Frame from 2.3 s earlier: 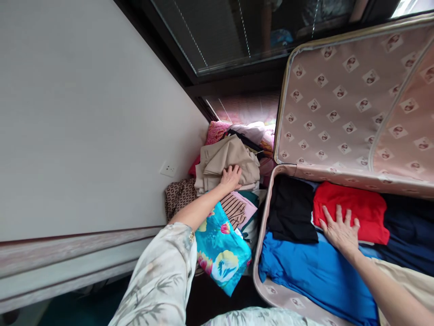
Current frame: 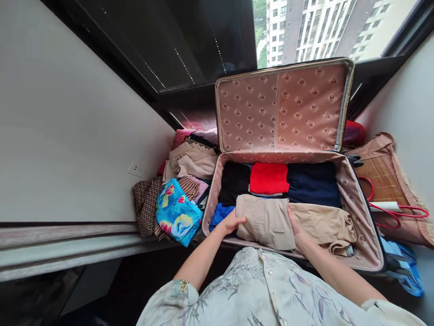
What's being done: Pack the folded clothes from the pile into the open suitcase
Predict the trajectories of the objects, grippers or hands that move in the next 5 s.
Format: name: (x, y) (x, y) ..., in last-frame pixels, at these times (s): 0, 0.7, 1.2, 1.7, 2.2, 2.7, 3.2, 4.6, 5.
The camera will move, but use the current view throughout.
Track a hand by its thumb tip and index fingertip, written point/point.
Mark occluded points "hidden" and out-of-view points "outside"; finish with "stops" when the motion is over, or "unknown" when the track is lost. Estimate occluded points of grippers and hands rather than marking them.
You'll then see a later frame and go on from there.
folded khaki trousers: (266, 222) (243, 179) (241, 178) (241, 176) (237, 177) stops
pale pink elastic-waist shorts: (192, 162) (192, 162) (192, 162) (192, 162) (191, 163) (186, 166) (229, 209) (252, 203) (254, 179)
left hand: (248, 220)/(246, 207) (232, 191)/(224, 180) (227, 193)/(228, 183) (241, 191)/(241, 182) (196, 174)/(199, 170) (176, 171)/(179, 172) (215, 242)/(220, 244) (225, 217)/(230, 215) (235, 193)/(234, 181)
right hand: (279, 207)/(267, 210) (259, 187)/(261, 180) (260, 192)/(264, 180) (246, 192)/(244, 180) (244, 192)/(244, 182) (235, 191)/(236, 176) (259, 224)/(257, 226) (283, 221)/(277, 220) (275, 187)/(276, 174)

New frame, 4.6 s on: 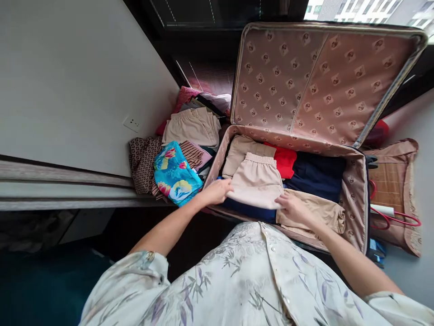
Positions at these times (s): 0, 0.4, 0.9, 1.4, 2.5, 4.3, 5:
pale pink elastic-waist shorts: (256, 182) (261, 159) (260, 157) (260, 159) (259, 187) (259, 184) (245, 191)
left hand: (227, 190)/(232, 189) (239, 169)/(240, 156) (241, 165)/(249, 157) (241, 151)/(241, 139) (236, 205)/(238, 200) (246, 182)/(241, 176) (223, 189)/(221, 170)
right hand: (283, 205)/(276, 203) (280, 172)/(285, 159) (276, 175)/(270, 163) (279, 156)/(279, 148) (275, 214)/(272, 212) (275, 188)/(284, 184) (261, 199)/(264, 191)

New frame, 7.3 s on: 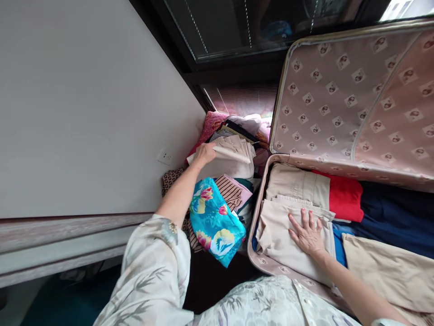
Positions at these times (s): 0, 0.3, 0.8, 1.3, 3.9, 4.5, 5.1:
folded cream garment: (227, 157) (250, 162) (364, 281) (403, 245) (365, 208) stops
beige drawstring shorts: hidden (206, 186) (274, 267) (293, 237) stops
off-white garment: hidden hidden (247, 167) (247, 167) (216, 154) (273, 191) (433, 295)
left hand: (212, 150)/(215, 151) (240, 152)/(231, 155) (325, 275)/(326, 267) (348, 210)/(345, 207) (198, 153)/(202, 152) (228, 175)/(236, 175) (349, 280)/(357, 283)
right hand: (290, 231)/(291, 217) (290, 233)/(291, 213) (403, 299)/(405, 300) outside (235, 172)/(237, 163) (334, 182)/(329, 184) outside

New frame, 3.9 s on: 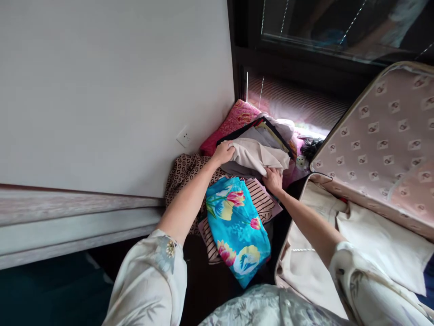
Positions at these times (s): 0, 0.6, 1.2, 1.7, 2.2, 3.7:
off-white garment: (256, 155) (357, 226) outside (415, 325) (406, 319) (385, 304)
left hand: (231, 146)/(235, 146) (295, 192)/(303, 193) (366, 318)/(371, 322) (363, 291)/(361, 275) (356, 275)/(353, 263) (346, 314)/(352, 295)
right hand: (261, 177)/(264, 168) (429, 237)/(416, 235) outside outside/(424, 310) outside/(410, 307) outside

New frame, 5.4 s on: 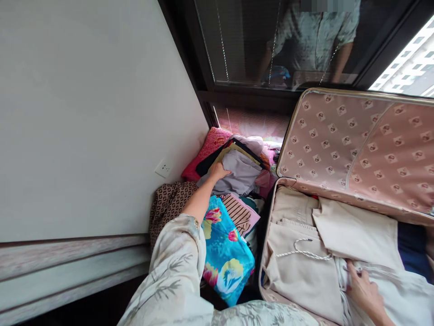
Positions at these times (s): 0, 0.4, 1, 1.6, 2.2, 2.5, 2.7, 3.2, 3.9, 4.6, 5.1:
folded lavender-grey garment: (236, 172) (236, 170) (321, 244) (432, 287) (405, 250) (388, 246) (394, 250) stops
left hand: (231, 173)/(225, 165) (229, 169)/(228, 163) (311, 245)/(290, 209) outside (364, 296)/(377, 273) (369, 297)/(377, 273) (367, 303)/(378, 280) (339, 280)/(336, 254) (271, 278)/(266, 255) (281, 272)/(271, 269) unknown
right hand: (346, 286)/(347, 264) (347, 281)/(345, 262) (356, 304)/(377, 237) outside/(424, 283) (406, 272)/(418, 253) (383, 252)/(383, 238) (386, 252)/(387, 239) (358, 263)/(355, 245) outside unknown

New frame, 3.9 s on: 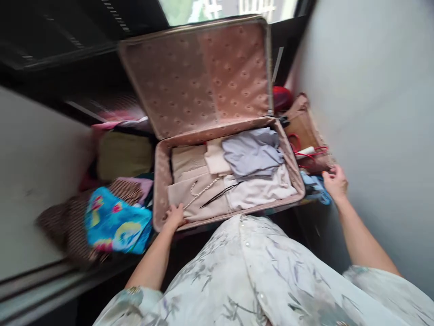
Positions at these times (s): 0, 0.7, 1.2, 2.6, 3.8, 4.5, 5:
small light blue garment: (311, 183) (320, 173) (327, 164) (184, 160) (190, 162) stops
folded olive garment: (125, 155) (125, 155) (125, 155) (125, 155) (134, 156) (141, 153) (147, 154)
left hand: (186, 221)/(181, 209) (190, 213)/(186, 216) unknown

